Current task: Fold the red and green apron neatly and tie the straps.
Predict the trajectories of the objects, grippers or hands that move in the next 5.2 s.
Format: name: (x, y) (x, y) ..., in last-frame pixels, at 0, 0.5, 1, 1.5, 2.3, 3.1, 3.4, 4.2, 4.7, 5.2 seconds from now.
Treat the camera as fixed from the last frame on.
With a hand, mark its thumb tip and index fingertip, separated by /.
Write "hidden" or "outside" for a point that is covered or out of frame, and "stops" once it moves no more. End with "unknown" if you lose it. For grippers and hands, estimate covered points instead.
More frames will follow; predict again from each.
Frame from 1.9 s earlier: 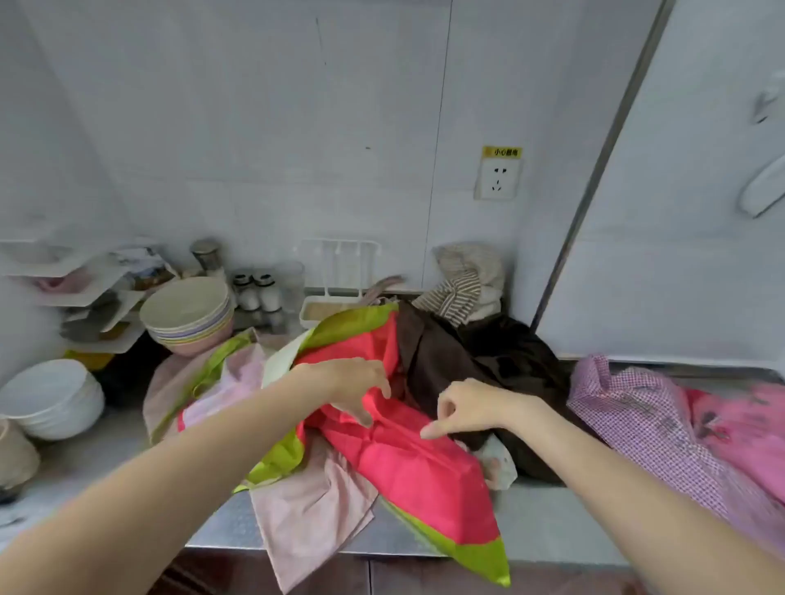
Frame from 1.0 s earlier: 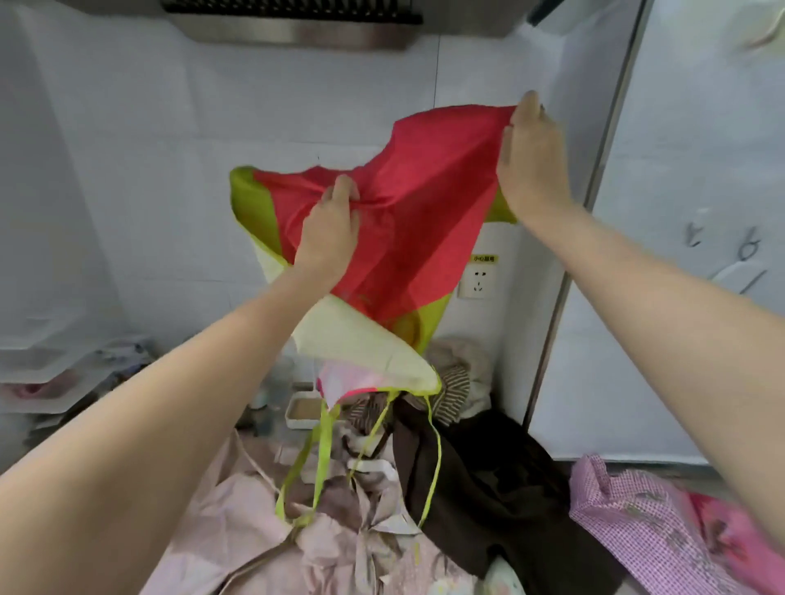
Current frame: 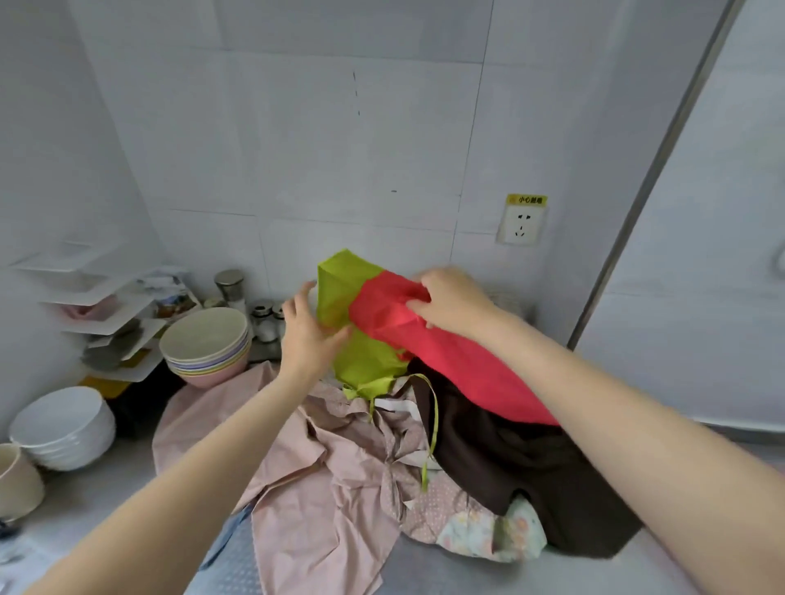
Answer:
red and green apron: (411, 337) (502, 303) (461, 362) (459, 321) (411, 319) (400, 553) (411, 516) (362, 497) (354, 468) (356, 466)
left hand: (352, 328)/(318, 292) (342, 264)/(341, 251) (379, 234)/(387, 231) (316, 230)/(325, 227) (223, 225)/(203, 274) (215, 555)/(219, 544) (249, 517)/(210, 502) (198, 435)/(209, 425) (226, 368)/(247, 357) (230, 312)/(236, 319)
right hand: (409, 299)/(407, 295) (589, 273)/(603, 252) (455, 317)/(458, 309) (545, 236)/(542, 233) (668, 173)/(675, 162) (409, 468)/(373, 429) (359, 537)/(351, 513) (294, 406)/(296, 395) (336, 296)/(332, 293) (364, 291)/(371, 291)

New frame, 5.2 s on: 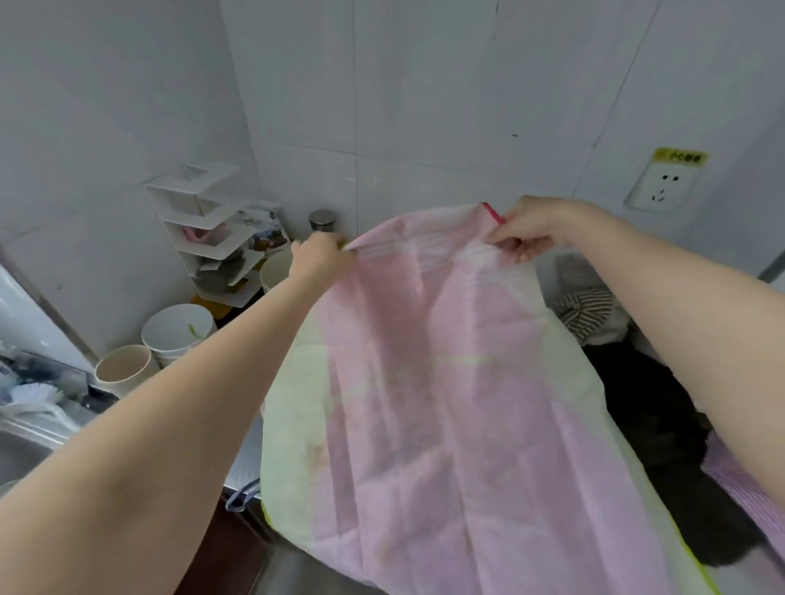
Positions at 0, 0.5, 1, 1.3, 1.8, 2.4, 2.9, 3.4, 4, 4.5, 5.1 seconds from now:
red and green apron: (460, 423) (454, 369) (468, 451) (480, 447) (479, 434) (469, 429) (461, 444) (462, 437) (463, 441) (480, 458) (482, 411)
left hand: (347, 251)/(349, 259) (314, 214)/(329, 188) (375, 351)/(382, 348) (393, 363)/(399, 352) (413, 353)/(418, 337) (390, 309)/(396, 314) (381, 319)/(391, 320) (367, 329)/(373, 314) (402, 323)/(392, 323) (404, 358)/(393, 356) (416, 279)/(411, 286)
right hand: (488, 244)/(498, 245) (478, 175)/(479, 169) (478, 341)/(480, 335) (478, 407)/(480, 411) (484, 337)/(460, 334) (468, 327)/(453, 315) (478, 279)/(457, 262) (489, 240)/(477, 234) (488, 317)/(492, 302) (585, 316)/(583, 315) (544, 228)/(527, 214)

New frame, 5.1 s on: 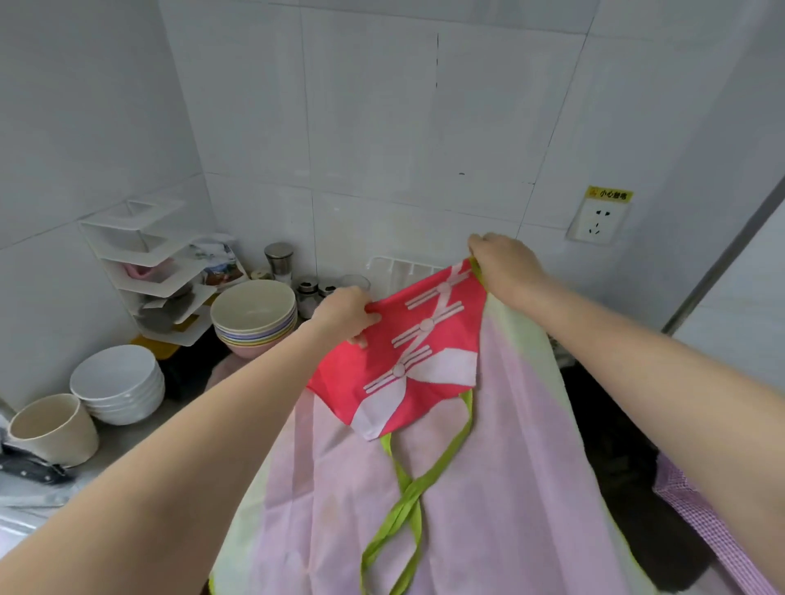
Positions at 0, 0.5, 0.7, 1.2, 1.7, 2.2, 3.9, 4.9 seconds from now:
red and green apron: (435, 448) (416, 489) (421, 489) (422, 489) (421, 482) (464, 394) (350, 396) (316, 352)
left hand: (368, 314)/(361, 322) (342, 442)/(348, 406) (340, 443)/(343, 397) (327, 404)/(334, 378) (339, 406)/(338, 389) (368, 352)/(361, 357) (281, 220)/(279, 213) (259, 122)/(256, 129)
right hand: (487, 263)/(471, 249) (405, 412)/(406, 399) (389, 424)/(383, 417) (393, 397)/(396, 407) (387, 392)/(385, 374) (455, 204)/(449, 196) (307, 311)/(334, 333) (421, 195)/(407, 197)

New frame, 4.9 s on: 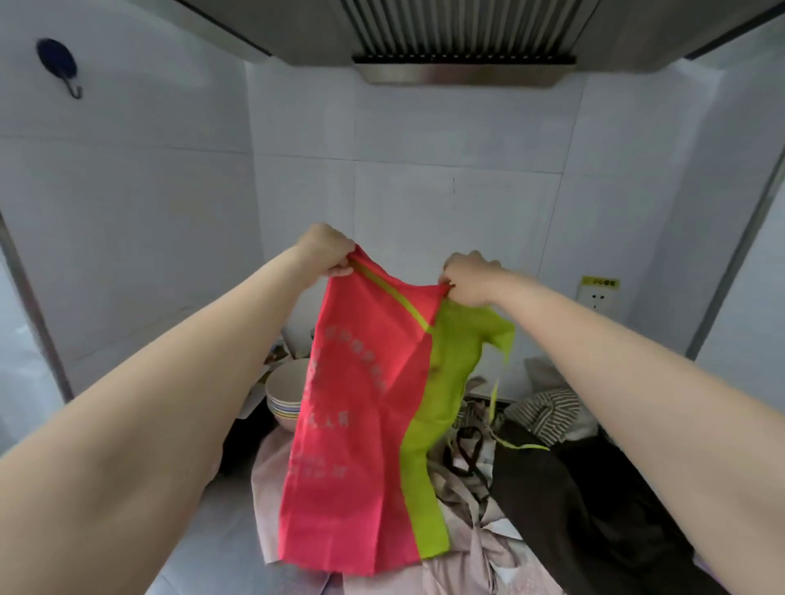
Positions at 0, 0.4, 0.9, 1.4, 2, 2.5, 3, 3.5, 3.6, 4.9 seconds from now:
red and green apron: (380, 411) (327, 386) (406, 365) (632, 298) (447, 487) (448, 505) (452, 508) (451, 502) (452, 502) (402, 499)
left hand: (346, 247)/(348, 253) (358, 237)/(364, 235) (335, 231)/(341, 225) (471, 209)/(470, 199) (295, 481)/(293, 488) (299, 572)/(289, 569) (292, 520)/(297, 521) (293, 520)/(287, 523) (300, 515)/(297, 519) (329, 416)/(337, 395)
right hand: (456, 291)/(444, 292) (377, 353)/(391, 353) (465, 261)/(460, 244) (617, 112)/(597, 102) (292, 517)/(300, 491) (384, 560)/(375, 517) (359, 555)/(341, 508) (371, 530)/(356, 477) (377, 530)/(363, 475) (325, 448)/(330, 404)

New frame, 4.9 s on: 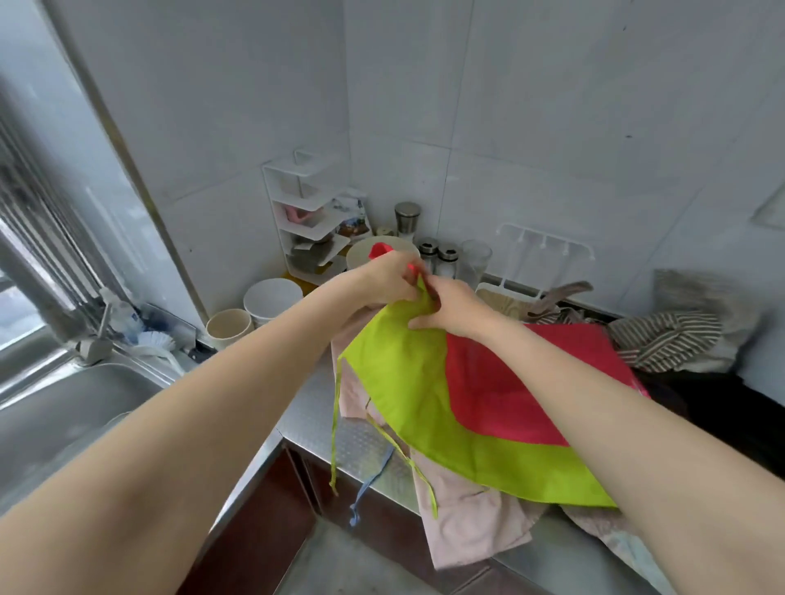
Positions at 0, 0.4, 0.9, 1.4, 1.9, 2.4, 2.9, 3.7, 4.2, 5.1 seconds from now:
red and green apron: (485, 393) (443, 351) (428, 274) (435, 237) (425, 259) (500, 220) (534, 271) (522, 340) (480, 437) (463, 430)
left hand: (414, 295)/(424, 273) (444, 187)/(483, 129) (383, 56)/(421, 61) outside outside outside (514, 41)/(499, 25) (355, 244)/(337, 235) (444, 385)/(453, 364) (483, 404)/(488, 389)
right hand: (406, 327)/(414, 282) (429, 216)/(430, 166) (520, 103)/(530, 85) (523, 48)/(514, 38) (485, 54)/(498, 43) outside (527, 21)/outside (528, 298)/(526, 286) (486, 383)/(498, 367) (549, 390)/(550, 415)

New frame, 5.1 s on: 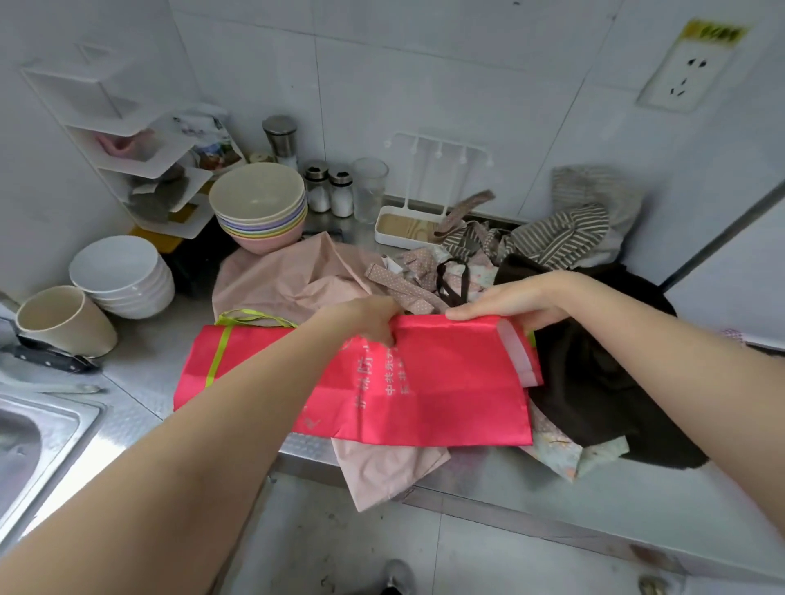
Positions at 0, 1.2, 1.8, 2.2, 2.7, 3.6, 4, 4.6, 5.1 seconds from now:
red and green apron: (368, 378) (353, 402) (337, 397) (315, 401) (314, 414) (336, 429) (309, 416) (337, 391) (320, 312)
left hand: (388, 345)/(394, 327) (487, 404)/(469, 388) (441, 394)/(442, 352) (436, 399)/(438, 366) (453, 410)/(429, 394) (418, 377)/(404, 369) (328, 379)/(323, 377) (359, 351)/(332, 340) (304, 259)/(311, 253)
right hand: (444, 323)/(453, 345) (510, 403)/(501, 418) (469, 427)/(473, 437) (460, 468)/(470, 472) (467, 468)/(465, 470) (471, 386)/(467, 392) (436, 307)/(433, 311) (476, 292)/(472, 302) (478, 296)/(479, 311)

